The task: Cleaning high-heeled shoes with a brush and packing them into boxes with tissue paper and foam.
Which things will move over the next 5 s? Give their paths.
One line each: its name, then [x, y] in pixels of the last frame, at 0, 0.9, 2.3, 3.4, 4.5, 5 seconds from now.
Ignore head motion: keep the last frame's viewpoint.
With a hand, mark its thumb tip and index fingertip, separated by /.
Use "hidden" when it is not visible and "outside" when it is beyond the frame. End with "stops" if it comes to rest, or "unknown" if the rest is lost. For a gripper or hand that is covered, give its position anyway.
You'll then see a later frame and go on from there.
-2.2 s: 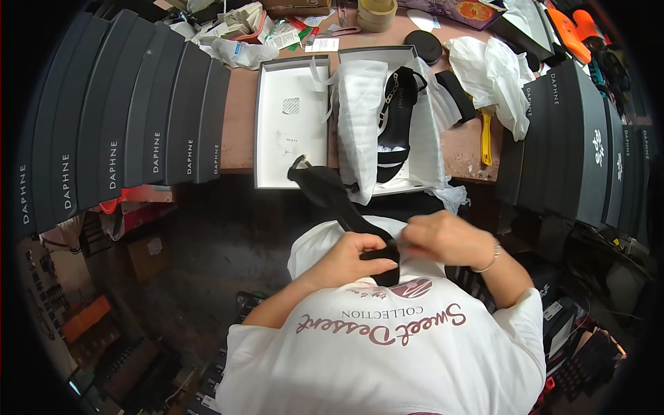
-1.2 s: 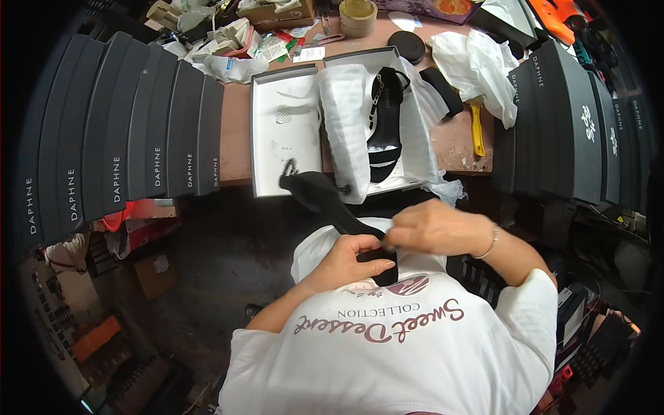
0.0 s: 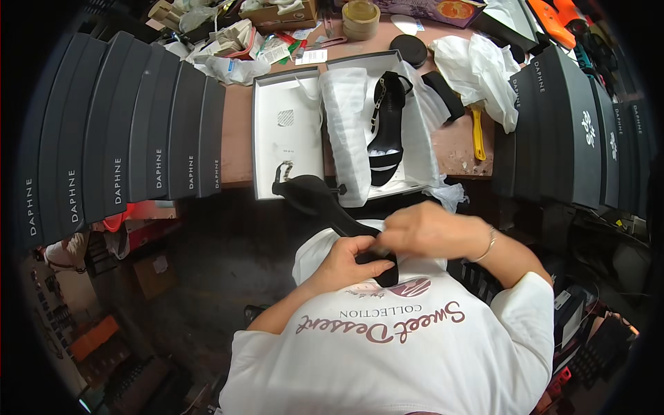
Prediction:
black high-heeled sandal: [340, 219] [341, 222] [337, 223] [289, 203] [358, 179] [343, 171]
small brown cleaning block: [378, 248] [401, 253] [408, 219] [376, 174] [289, 43] [289, 43]
left hand: [390, 266]/[385, 261] [391, 272]/[387, 265] [390, 267]/[382, 264] [291, 215]/[311, 190] [361, 191]/[369, 169] [353, 174]/[342, 137]
right hand: [404, 244]/[397, 236] [402, 264]/[400, 252] [410, 233]/[409, 222] [372, 179]/[363, 176] [383, 135]/[366, 140] [470, 124]/[479, 114]

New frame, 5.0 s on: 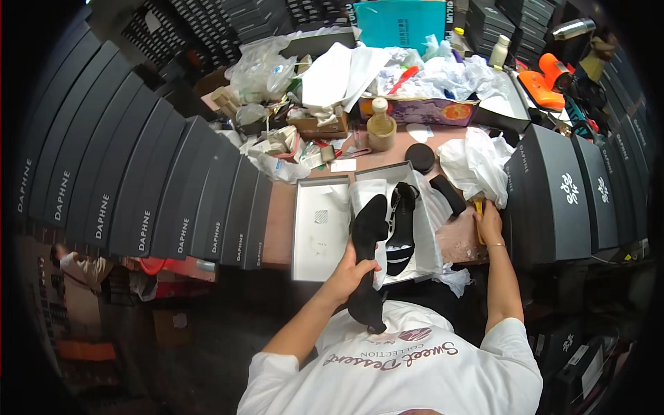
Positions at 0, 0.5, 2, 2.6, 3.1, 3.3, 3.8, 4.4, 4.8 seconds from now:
black high-heeled sandal: [365, 259] [365, 254] [304, 253] [325, 269] [316, 235] [314, 229] [315, 223] stops
yellow long-handled brush: [478, 207] [470, 179] [461, 202] [484, 198] [473, 209] stops
small crumpled white tissue: [454, 279] [454, 279] [454, 279] [454, 279] [443, 273] [436, 267] [407, 245] [368, 228] [362, 235]
white tissue paper sheet: [479, 75] [479, 75] [479, 75] [479, 75] [479, 75] [479, 75] [479, 75] [478, 73] [510, 50]
left hand: [373, 262]/[366, 234] [376, 254]/[372, 235] [302, 251]/[333, 237] [326, 261]/[354, 268] [312, 226]/[326, 225] [308, 225]/[295, 213] [395, 248]/[405, 232] [365, 234]/[365, 223] [367, 258]/[357, 242]
right hand: [476, 213]/[484, 202] [478, 193]/[477, 177] [465, 229]/[467, 207] [485, 215]/[491, 199] [447, 275]/[449, 265] [443, 280]/[445, 271] [411, 269]/[413, 257] [461, 88]/[470, 79] [497, 68]/[492, 67]

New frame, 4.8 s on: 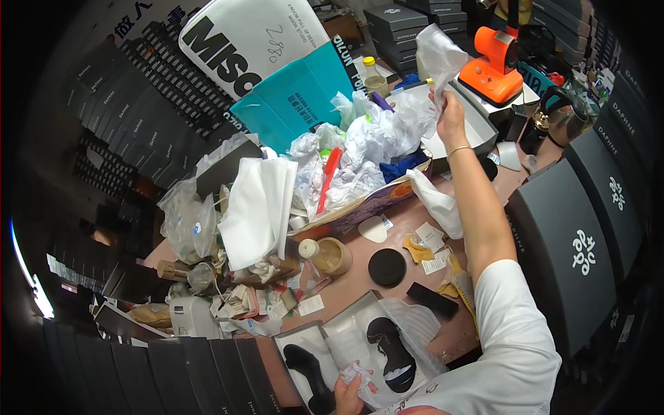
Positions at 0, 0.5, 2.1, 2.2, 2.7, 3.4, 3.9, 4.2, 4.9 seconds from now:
small crumpled white tissue: [356, 376] [358, 375] outside outside outside outside hidden hidden hidden
white tissue paper sheet: [440, 60] [378, 118] [357, 396] [363, 401] [337, 385] [349, 397] [369, 374] [383, 394] [377, 392]
left hand: [371, 386]/[357, 370] [367, 378]/[361, 369] [329, 412]/[336, 402] [328, 414]/[336, 408] [320, 399]/[320, 387] [351, 407]/[342, 402] outside/[305, 396] outside/[373, 409] outside/[327, 392]
right hand: [434, 94]/[428, 94] [385, 124]/[379, 117] [378, 406]/[366, 389] outside/[376, 396] [413, 366]/[411, 360] [382, 396]/[378, 361] [369, 384]/[367, 355] [380, 367]/[375, 357] [374, 385]/[364, 374]

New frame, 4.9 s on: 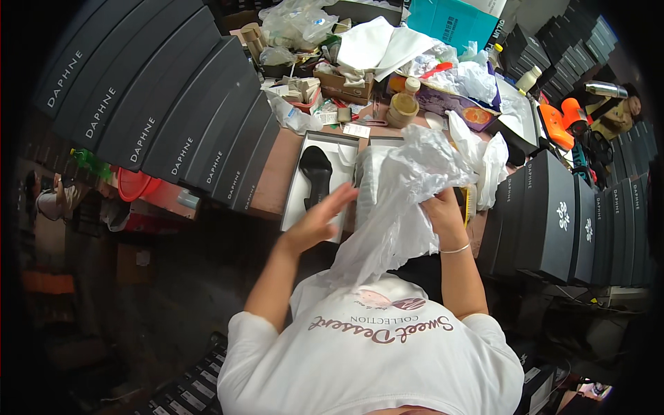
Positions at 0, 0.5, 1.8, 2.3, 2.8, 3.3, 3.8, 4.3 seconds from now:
white tissue paper sheet: [403, 202] [378, 225] [372, 227] [371, 218] [363, 224] [368, 218] [344, 228] [372, 262]
left hand: [334, 229]/[349, 186] [366, 197]/[366, 187] [371, 220]/[379, 205] [368, 223]/[377, 210] [361, 227]/[369, 213] [348, 217]/[352, 206] [337, 225]/[339, 214] [371, 241]/[360, 210]
right hand: [413, 188]/[411, 174] [422, 232]/[400, 217] [400, 244]/[394, 197] [398, 227]/[384, 198] [391, 230]/[381, 207] [390, 223]/[394, 211] [373, 247]/[376, 205] [373, 250]/[353, 240]

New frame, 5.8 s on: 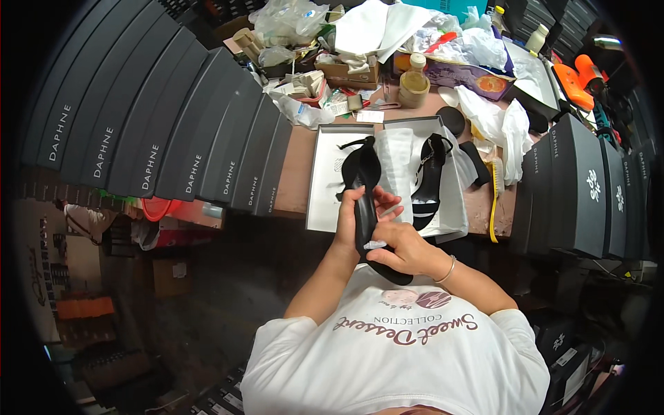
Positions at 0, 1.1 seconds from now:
black high-heeled sandal: [364, 207] [352, 177]
white tissue paper sheet: [377, 245] [372, 222]
left hand: [361, 186]/[379, 193] [345, 177]/[364, 175]
right hand: [368, 262]/[374, 241] [375, 252]/[374, 217]

